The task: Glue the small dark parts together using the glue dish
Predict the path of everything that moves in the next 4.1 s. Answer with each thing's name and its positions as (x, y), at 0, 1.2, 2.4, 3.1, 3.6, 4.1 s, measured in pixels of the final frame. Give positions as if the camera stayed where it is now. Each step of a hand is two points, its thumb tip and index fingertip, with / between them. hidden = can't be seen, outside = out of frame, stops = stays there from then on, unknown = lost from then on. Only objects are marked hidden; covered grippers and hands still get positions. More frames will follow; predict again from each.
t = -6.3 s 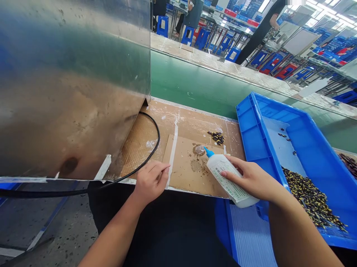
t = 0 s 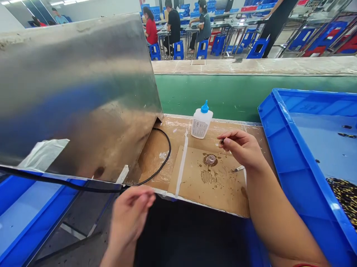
small dark oval shell piece: (221, 142) (199, 142) (203, 148) (199, 145) stops
left hand: (148, 194)/(145, 192) (199, 144)/(198, 142) (204, 154)/(203, 149) (200, 146)/(197, 143) (201, 145)/(197, 143) (200, 147)/(198, 146)
right hand: (223, 140)/(221, 139) (208, 152)/(204, 151) (204, 149)/(204, 150) (209, 146)/(212, 146) (205, 150)/(205, 144) (206, 151)/(204, 145)

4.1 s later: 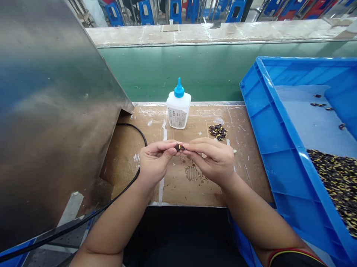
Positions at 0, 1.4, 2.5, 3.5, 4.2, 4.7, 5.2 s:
small dark oval shell piece: (177, 148) (181, 149) (183, 142) (181, 147) (182, 148) (182, 147) (180, 145)
left hand: (177, 149)/(175, 146) (180, 150)/(180, 146) (182, 152)/(183, 142) (182, 151)/(176, 151) (182, 152)/(179, 149) (180, 151)/(179, 151) (180, 150)/(181, 147)
right hand: (185, 153)/(181, 148) (191, 151)/(185, 151) (191, 147)/(184, 146) (186, 153)/(186, 154) (189, 152)/(186, 154) (188, 152)/(186, 153) (185, 151)/(184, 151)

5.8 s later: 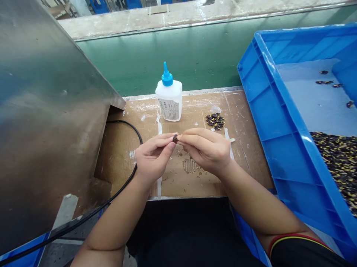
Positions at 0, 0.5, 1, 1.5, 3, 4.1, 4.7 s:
small dark oval shell piece: (175, 139) (174, 141) (175, 141) (173, 141) (165, 135) stops
small black and yellow plastic part: (176, 140) (177, 142) (177, 143) (176, 142) (194, 140) (189, 145) (188, 141)
left hand: (175, 145)/(176, 140) (177, 148)/(172, 145) (174, 147)/(171, 145) (174, 146)/(170, 145) (168, 141)/(164, 140) stops
right hand: (182, 142)/(177, 141) (183, 144)/(179, 144) (181, 145)/(178, 147) (181, 145)/(176, 144) (200, 139)/(195, 141) (195, 142)/(191, 146) (193, 140)/(189, 142)

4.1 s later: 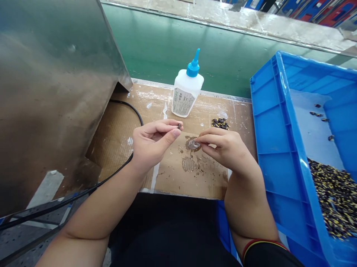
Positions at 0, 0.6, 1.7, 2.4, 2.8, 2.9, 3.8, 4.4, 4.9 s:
small dark oval shell piece: (179, 126) (178, 126) (181, 131) stops
small black and yellow plastic part: (195, 142) (195, 138) (191, 136) (190, 135) (189, 135) (188, 134) (187, 133) (188, 136) (185, 138)
left hand: (181, 133)/(177, 132) (181, 133)/(177, 131) (182, 133)/(176, 135) (185, 137)/(180, 137) (184, 138)/(180, 136) (184, 138)/(180, 136) (186, 137)/(187, 133) (184, 137)/(188, 133) (182, 133)/(184, 132)
right hand: (202, 141)/(196, 144) (201, 138)/(195, 140) (192, 139)/(190, 133) (193, 137)/(192, 134) (194, 137)/(191, 135) (195, 137)/(191, 136) (195, 136)/(188, 135) (194, 136)/(188, 138) (197, 135)/(195, 130)

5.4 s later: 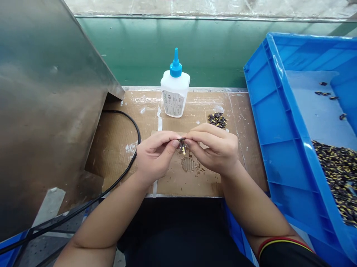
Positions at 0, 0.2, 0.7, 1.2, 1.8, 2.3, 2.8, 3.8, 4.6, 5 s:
small dark oval shell piece: (181, 140) (183, 141) (183, 141) (185, 146) (185, 146) (185, 145) (184, 146) (184, 146) (183, 147) (177, 139)
small black and yellow plastic part: (182, 146) (185, 146) (183, 148) (187, 152) (188, 153) (187, 152) (185, 152) (186, 152) (185, 152) (177, 140)
left hand: (178, 142)/(184, 140) (180, 144)/(184, 141) (179, 146)/(186, 140) (181, 149)/(186, 148) (182, 149)/(186, 149) (179, 148)/(186, 145) (179, 148)/(183, 147) (179, 147)/(182, 148) (180, 148)/(182, 153) (179, 139)/(179, 147)
right hand: (187, 139)/(184, 141) (189, 138)/(185, 143) (190, 141)/(189, 145) (190, 145)/(189, 149) (190, 145)/(190, 150) (189, 144)/(187, 146) (188, 146)/(185, 146) (190, 144)/(189, 150) (188, 147)/(187, 152) (187, 141)/(179, 138)

